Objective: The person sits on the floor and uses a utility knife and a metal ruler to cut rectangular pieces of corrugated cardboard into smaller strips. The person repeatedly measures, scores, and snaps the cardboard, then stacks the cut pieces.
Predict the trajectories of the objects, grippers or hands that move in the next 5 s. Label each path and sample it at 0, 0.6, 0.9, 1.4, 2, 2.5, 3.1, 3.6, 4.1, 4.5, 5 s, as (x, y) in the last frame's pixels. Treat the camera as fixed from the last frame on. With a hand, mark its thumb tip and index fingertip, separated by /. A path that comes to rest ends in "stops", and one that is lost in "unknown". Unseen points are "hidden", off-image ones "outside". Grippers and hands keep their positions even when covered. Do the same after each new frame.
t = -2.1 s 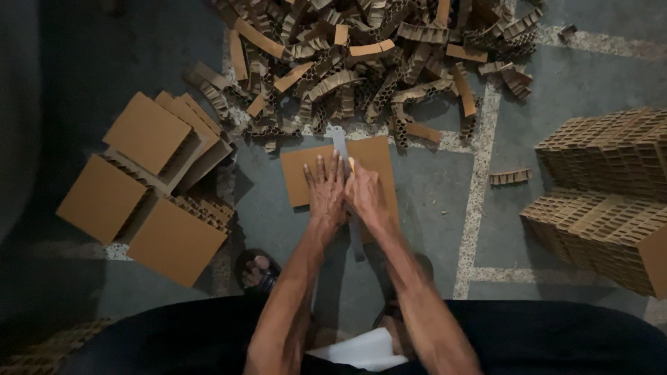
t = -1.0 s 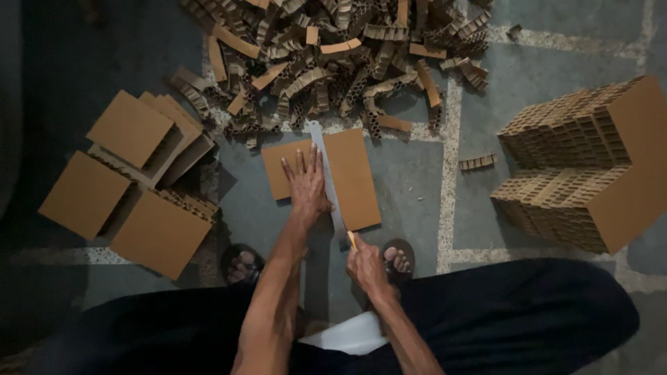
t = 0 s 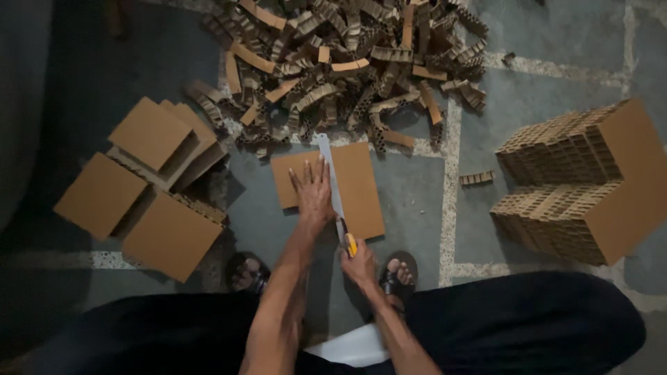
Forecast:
metal ruler: (333, 191) (367, 182) stops
yellow utility knife: (350, 243) (389, 229) (367, 197) (345, 172) (344, 176) (356, 234) (356, 247) (352, 241) (356, 243) stops
left hand: (337, 220)/(324, 160) (322, 209)/(310, 156) (321, 198)/(312, 150) (326, 206)/(316, 155) (327, 210)/(320, 157) (326, 216)/(317, 161) (322, 207)/(316, 155) (320, 195)/(315, 149) stops
right hand: (337, 240)/(351, 229) (374, 225)/(391, 222) (362, 196)/(369, 180) (343, 171)/(344, 154) (339, 176)/(340, 162) (355, 235)/(353, 224) (357, 254)/(354, 242) (351, 248)/(349, 236) (352, 245)/(361, 234) (348, 250)/(356, 250) (349, 248)/(358, 245)

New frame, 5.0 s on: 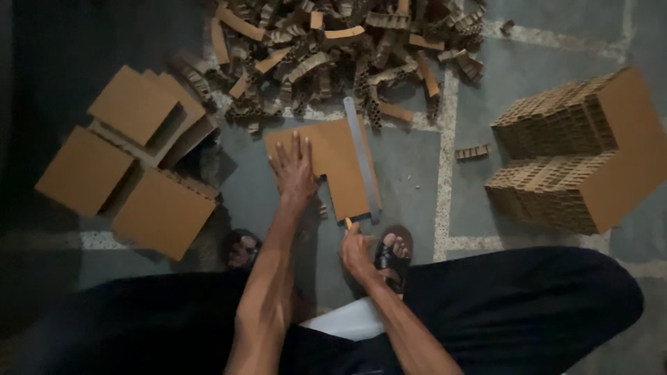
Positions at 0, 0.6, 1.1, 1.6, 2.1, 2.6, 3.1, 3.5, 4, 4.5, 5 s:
metal ruler: (363, 159) (363, 159) (363, 159) (363, 159) (363, 159) (363, 159) (363, 159) (363, 159) (363, 159) (356, 150) (343, 146)
yellow utility knife: (349, 224) (351, 203) (337, 149) (340, 174) (346, 201) (328, 144) (328, 145) (328, 157) (361, 212) (374, 199) (364, 198)
left hand: (315, 175)/(309, 126) (315, 178)/(308, 130) (315, 179)/(311, 132) (315, 182)/(310, 136) (318, 177)/(311, 133) (317, 183)/(313, 135) (320, 183)/(308, 134) (314, 181)/(306, 133) (313, 179)/(302, 132) (314, 169)/(292, 121) (324, 183)/(279, 145)
right hand: (343, 226)/(352, 223) (350, 208)/(357, 210) (330, 151)/(338, 152) (332, 178)/(333, 172) (345, 205)/(352, 209) (321, 146)/(327, 144) (321, 146)/(326, 139) (318, 160)/(320, 162) (353, 211)/(362, 208) (363, 192)/(379, 189) (347, 190)/(355, 192)

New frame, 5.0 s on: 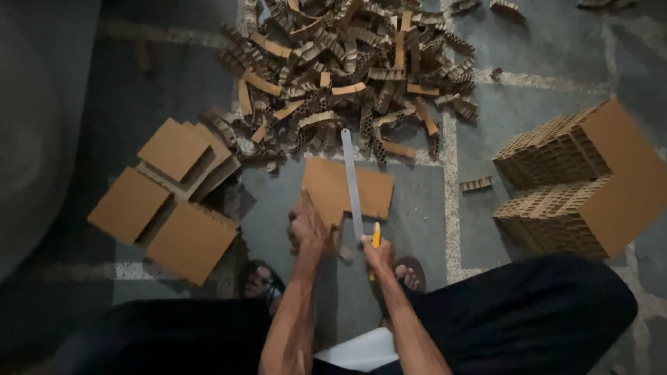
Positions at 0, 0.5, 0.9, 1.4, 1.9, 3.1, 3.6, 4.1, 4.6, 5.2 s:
L-shaped honeycomb cardboard piece: (340, 196) (336, 201) (337, 206) (339, 212) (339, 212) (337, 210) (338, 212) stops
yellow utility knife: (376, 237) (375, 233) (358, 205) (349, 196) (350, 200) (369, 245) (368, 225) (368, 234) stops
left hand: (337, 223)/(295, 188) (343, 238)/(317, 187) (340, 233)/(343, 191) (349, 268)/(343, 207) (351, 282)/(343, 208) (338, 234)/(342, 198) (346, 221)/(331, 175) (357, 222)/(335, 173) stops
right hand: (359, 229)/(368, 232) (357, 227)/(365, 226) (351, 208)/(363, 189) (349, 201)/(348, 184) (349, 206)/(349, 187) (366, 246)/(371, 233) (359, 220)/(366, 215) (358, 230)/(364, 225) stops

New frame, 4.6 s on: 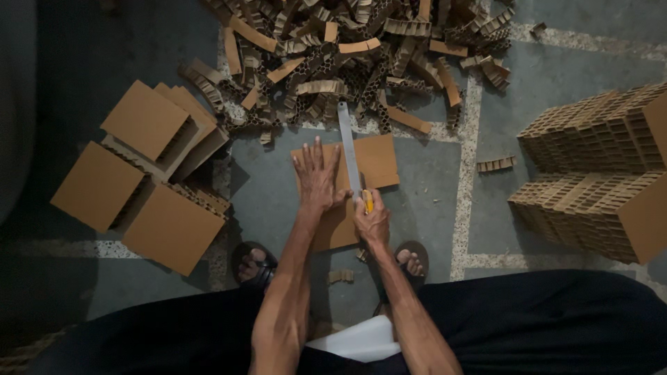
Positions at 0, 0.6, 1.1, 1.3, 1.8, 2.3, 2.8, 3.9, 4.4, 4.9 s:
L-shaped honeycomb cardboard piece: (340, 181) (340, 181) (340, 181) (339, 182) (335, 185) (334, 191) (332, 195) (335, 190) (336, 180) (339, 181)
metal ruler: (352, 164) (352, 164) (351, 165) (351, 166) (347, 168) (347, 175) (346, 180) (348, 176) (364, 159) (381, 161)
yellow utility knife: (369, 203) (368, 203) (368, 203) (367, 203) (362, 178) (356, 170) (350, 165) (370, 221) (380, 199) (366, 173)
left hand: (358, 191)/(338, 138) (358, 192)/(339, 137) (354, 196)/(349, 143) (351, 196)/(345, 145) (341, 188)/(344, 145) (341, 199)/(342, 153) (336, 202)/(341, 156) (342, 196)/(343, 149) (345, 202)/(339, 157) (346, 254)/(341, 184)
right hand: (358, 197)/(366, 190) (360, 198)/(366, 191) (358, 198)/(364, 190) (357, 198)/(365, 189) (358, 178)/(365, 160) (352, 166)/(353, 153) (350, 167)/(348, 162) (367, 222)/(368, 204) (368, 196)/(383, 188) (361, 172)/(369, 153)

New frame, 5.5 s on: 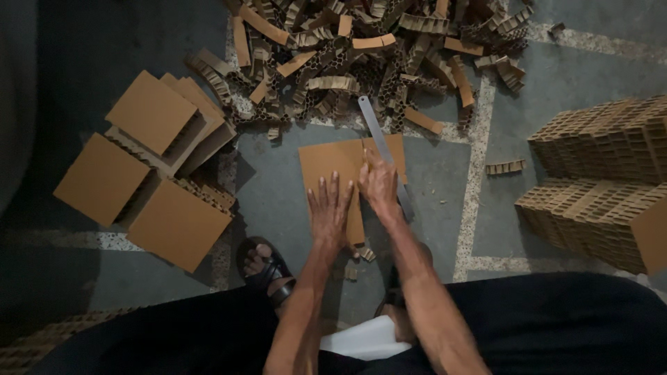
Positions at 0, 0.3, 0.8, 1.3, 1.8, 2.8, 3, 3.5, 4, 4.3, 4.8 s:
L-shaped honeycomb cardboard piece: (346, 179) (345, 180) (349, 180) (351, 181) (351, 182) (347, 170) (346, 169) (345, 153) (351, 157) (361, 172) (360, 214)
metal ruler: (387, 158) (387, 158) (387, 158) (387, 158) (387, 158) (406, 158) (418, 185) (463, 196) stops
yellow utility knife: (367, 159) (371, 184) (376, 194) (368, 181) (357, 166) (422, 201) (429, 208) (455, 231) stops
left hand: (352, 256)/(348, 182) (351, 251)/(348, 182) (351, 245)/(351, 180) (355, 247)/(353, 179) (355, 250)/(353, 181) (349, 238)/(349, 172) (349, 233)/(349, 171) (357, 204)/(347, 153) (322, 120)/(329, 121) (346, 154)/(325, 130) (350, 209)/(345, 188)
right hand: (365, 163)/(365, 148) (370, 184)/(372, 176) (377, 197)/(378, 186) (374, 180)/(380, 163) (362, 170)/(364, 155) (405, 191)/(417, 184) (414, 200)/(430, 191) (356, 190)/(356, 188) (402, 192)/(394, 160) (396, 126)/(424, 87) (424, 167)/(385, 165)

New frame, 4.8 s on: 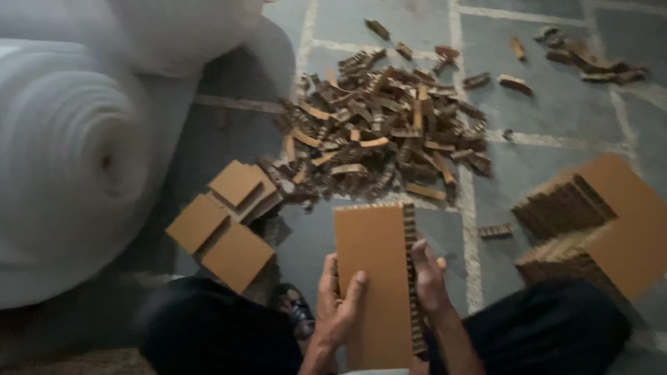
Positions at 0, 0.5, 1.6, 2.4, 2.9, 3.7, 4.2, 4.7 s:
L-shaped honeycomb cardboard piece: (375, 281) (381, 267) (395, 283) (378, 280) (368, 309) (360, 301) (321, 319) (311, 300)
long cardboard strip: hidden (387, 276) (373, 285) (364, 264) (355, 267) (383, 205) stops
short cardboard strip: hidden hidden hidden (419, 261) (413, 270) (404, 284) (386, 287) (402, 273)
left hand: (365, 271)/(361, 258) (373, 325)/(373, 300) (372, 330)/(375, 307) (356, 323)/(352, 303) (352, 338)/(342, 309) (341, 348)/(342, 334) (375, 367)/(369, 341) (349, 347)/(343, 329)
right hand: (423, 242)/(395, 245) (380, 295)/(363, 269) (392, 304)/(374, 248) (412, 286)/(411, 222) (391, 288)/(378, 269) (399, 300)/(389, 274) (381, 291)/(383, 275) (424, 242)/(406, 245)

